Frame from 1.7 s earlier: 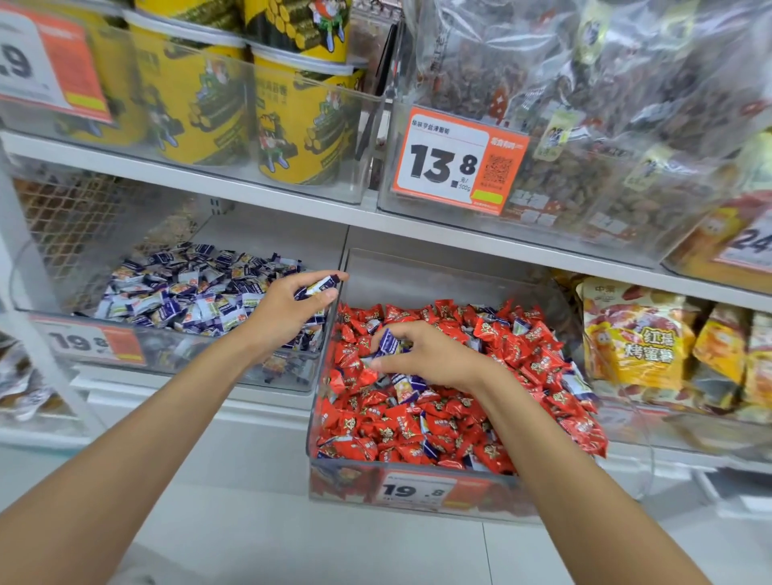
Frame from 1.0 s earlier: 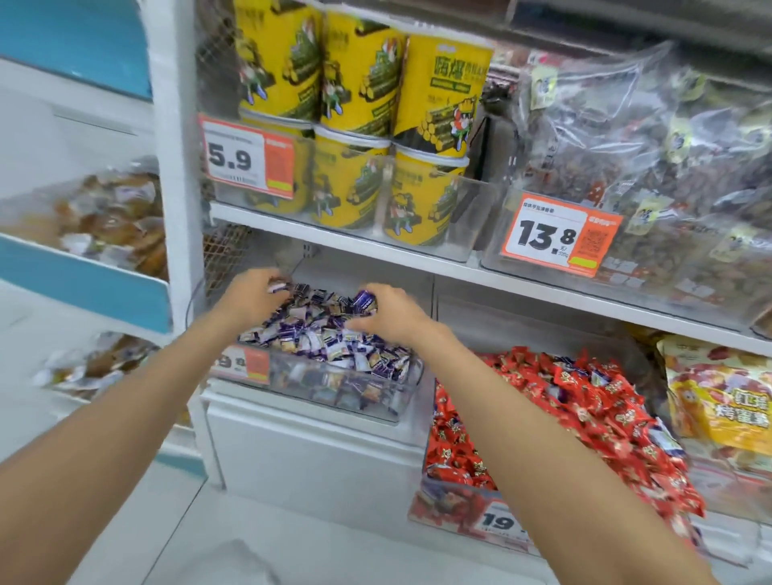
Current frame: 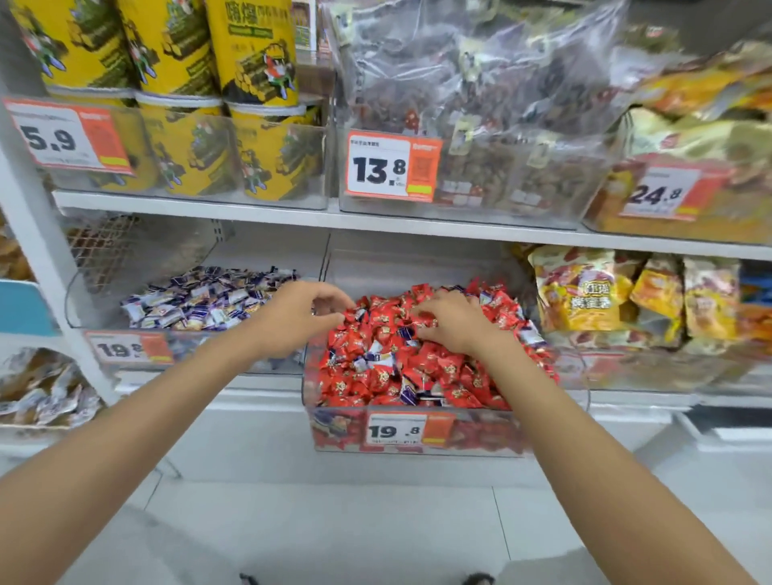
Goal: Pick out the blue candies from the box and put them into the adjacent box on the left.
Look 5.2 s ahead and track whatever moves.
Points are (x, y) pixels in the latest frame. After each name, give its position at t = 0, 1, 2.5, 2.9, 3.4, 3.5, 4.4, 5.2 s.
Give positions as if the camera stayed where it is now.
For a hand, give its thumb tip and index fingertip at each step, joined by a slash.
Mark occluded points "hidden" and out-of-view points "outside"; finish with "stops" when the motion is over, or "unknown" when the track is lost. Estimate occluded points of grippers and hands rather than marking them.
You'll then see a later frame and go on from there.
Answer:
blue and white wrapped candies: hidden (380, 310) (366, 281) (368, 287) (400, 284) hidden hidden (443, 293)
blue and white wrapped candies: hidden hidden hidden (448, 332) (483, 287) (474, 285) (566, 296) (567, 297)
left hand: (343, 321)/(355, 313) (372, 331)/(393, 325) (381, 282)/(392, 279) (389, 289)/(400, 284) (423, 287)/(431, 280) (446, 276)/(451, 280) (475, 369)/(475, 321) (458, 301)/(459, 303)
right hand: (413, 330)/(411, 311) (429, 391)/(414, 339) (489, 315)/(465, 295) (447, 355)/(436, 320) (469, 292)/(471, 270) (461, 291)/(463, 269) (544, 296)/(569, 317) (544, 295)/(568, 318)

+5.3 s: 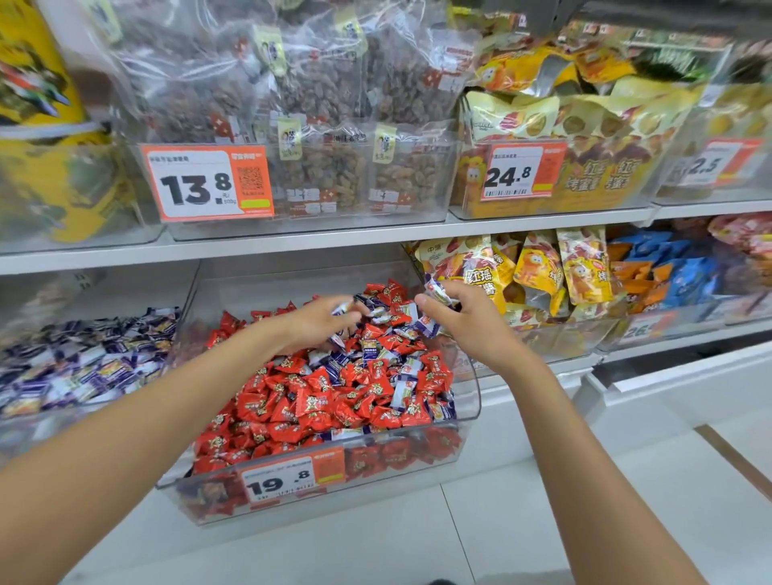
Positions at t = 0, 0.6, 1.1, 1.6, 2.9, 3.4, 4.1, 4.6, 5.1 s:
blue and white wrapped candies: (341, 314) (332, 316) (363, 341) (261, 307) hidden hidden hidden hidden hidden
blue and white wrapped candies: (439, 294) (410, 296) (403, 300) (361, 311) hidden hidden hidden hidden hidden
blue and white wrapped candies: hidden hidden hidden hidden hidden hidden hidden (375, 309) (330, 290)
left hand: (360, 316)/(368, 318) (345, 315)/(333, 320) (388, 366)/(361, 349) (281, 321)/(264, 318) (183, 324)/(188, 319) (164, 376)/(165, 360) (307, 343)/(327, 334) (386, 332)/(389, 288) (335, 295)/(337, 282)
right hand: (418, 297)/(450, 312) (389, 300)/(424, 315) (381, 303)/(405, 327) (338, 317)/(367, 341) (375, 351)/(374, 351) (313, 363)/(306, 355) (434, 327)/(426, 322) (434, 345)/(423, 334) (432, 345)/(422, 333)

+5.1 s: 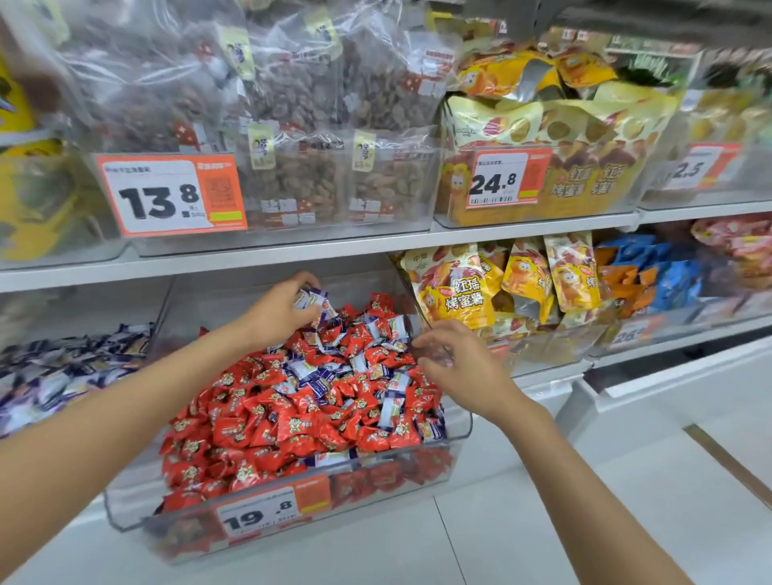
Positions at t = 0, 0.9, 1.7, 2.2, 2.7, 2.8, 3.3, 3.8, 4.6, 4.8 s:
blue and white wrapped candies: (312, 303) (209, 341) (318, 354) (244, 321) (217, 325) stops
blue and white wrapped candies: hidden hidden hidden (367, 319) (318, 377) (317, 379) (348, 324) (302, 385) (310, 349) (299, 378)
left hand: (317, 308)/(320, 295) (219, 356)/(235, 340) (319, 381)/(329, 351) (265, 347)/(271, 326) (238, 350)/(238, 335) (242, 353)/(241, 340) (242, 345)/(238, 332) stops
right hand: (419, 359)/(409, 346) (288, 328)/(277, 325) (374, 319)/(366, 329) (338, 320)/(333, 323) (295, 405)/(290, 364) (294, 410)/(283, 367) (326, 335)/(316, 331) (297, 411)/(280, 386) (291, 376)/(281, 353) (313, 406)/(267, 371)

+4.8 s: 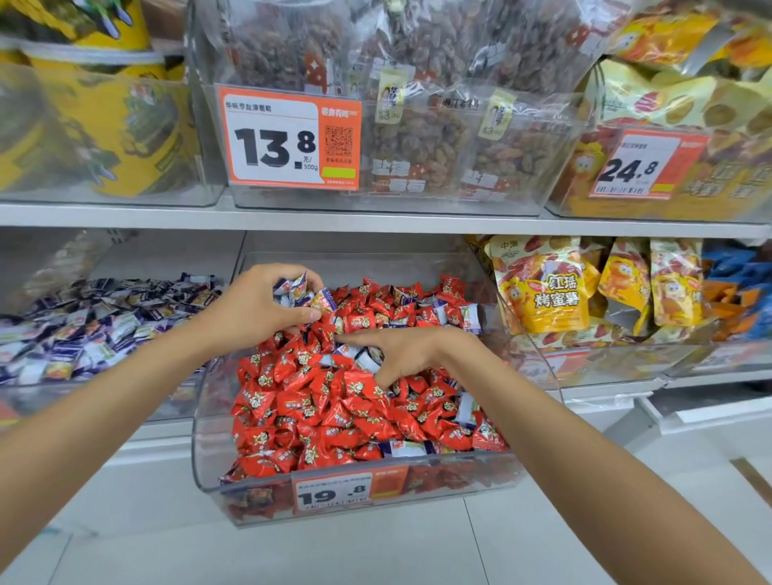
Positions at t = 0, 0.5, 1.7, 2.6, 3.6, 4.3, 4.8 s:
blue and white wrapped candies: (300, 296) (299, 291) outside hidden hidden hidden hidden
blue and white wrapped candies: (367, 355) (408, 306) (128, 296) hidden hidden hidden hidden
blue and white wrapped candies: hidden hidden hidden hidden (474, 328) (572, 346) (573, 347)
blue and white wrapped candies: hidden hidden hidden hidden hidden (488, 370) (423, 307)
left hand: (322, 315)/(322, 299) (320, 312)/(318, 295) outside (319, 343)/(329, 335) (397, 337)/(406, 322) (492, 390)/(495, 366) (417, 330)/(412, 325)
right hand: (380, 386)/(334, 342) (392, 327)/(394, 311) (111, 327)/(117, 283) (467, 378)/(455, 351) (486, 343)/(460, 314) (567, 346)/(541, 344) (572, 346)/(546, 342)

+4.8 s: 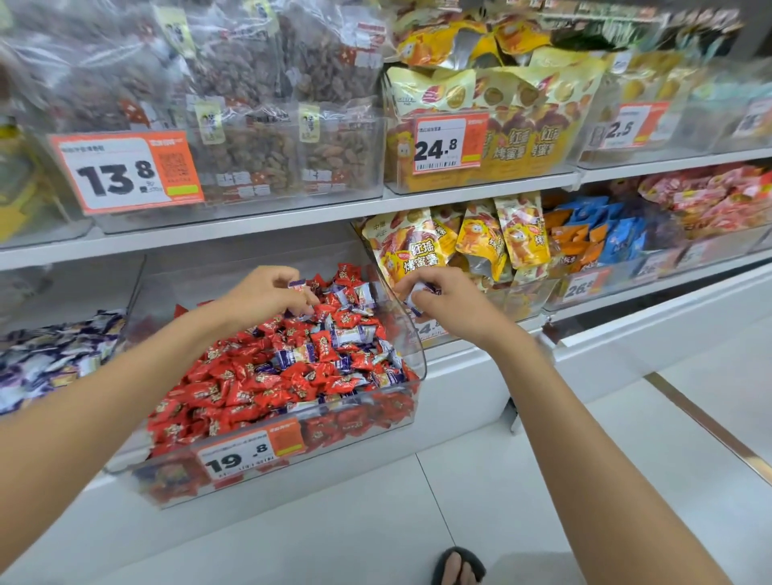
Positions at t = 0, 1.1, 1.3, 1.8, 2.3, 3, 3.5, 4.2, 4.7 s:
blue and white wrapped candies: (420, 297) (426, 306) (425, 306) (422, 291) (345, 293) (348, 306) (342, 341) (361, 314) (370, 315)
blue and white wrapped candies: (302, 291) (350, 306) (358, 325) (304, 289) (226, 299) (280, 332) (254, 305) (279, 326) (269, 333)
left hand: (302, 311)/(294, 308) (371, 317)/(377, 308) (378, 337)/(376, 319) (309, 287)/(315, 294) (257, 308)/(244, 307) (306, 349)/(306, 344) (275, 309)/(262, 315) (309, 343)/(314, 341) (289, 358)/(291, 349)
right hand: (420, 296)/(398, 297) (426, 305)/(398, 307) (425, 307)/(398, 308) (417, 297)/(398, 301) (337, 300)/(334, 285) (339, 294)/(331, 306) (331, 358)/(330, 338) (342, 328)/(335, 326) (346, 331)/(345, 327)

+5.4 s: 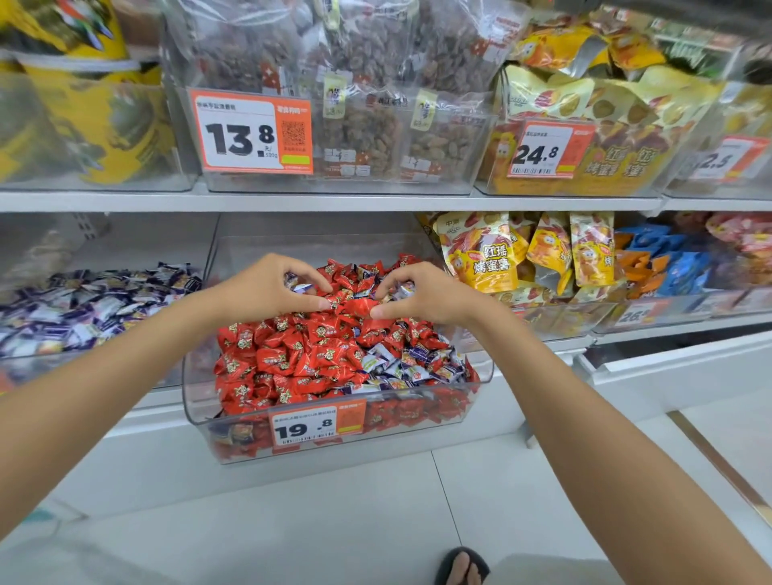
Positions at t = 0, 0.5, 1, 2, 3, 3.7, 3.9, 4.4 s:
blue and white wrapped candies: (402, 291) (472, 291) (497, 303) (391, 351) (384, 301) (116, 274) hidden hidden
blue and white wrapped candies: (303, 286) (404, 338) (414, 332) (322, 309) (283, 294) outside hidden hidden
left hand: (333, 304)/(334, 294) (425, 367)/(433, 342) (421, 353)/(436, 328) (339, 323)/(351, 310) (305, 310)/(315, 293) outside/(8, 265) (32, 323)/(34, 268) (175, 297)/(182, 288)
right hand: (370, 311)/(377, 305) (454, 300)/(440, 280) (477, 309)/(467, 293) (377, 382)/(372, 329) (371, 316)/(355, 288) (112, 293)/(100, 259) (101, 317)/(100, 252) (339, 315)/(327, 309)

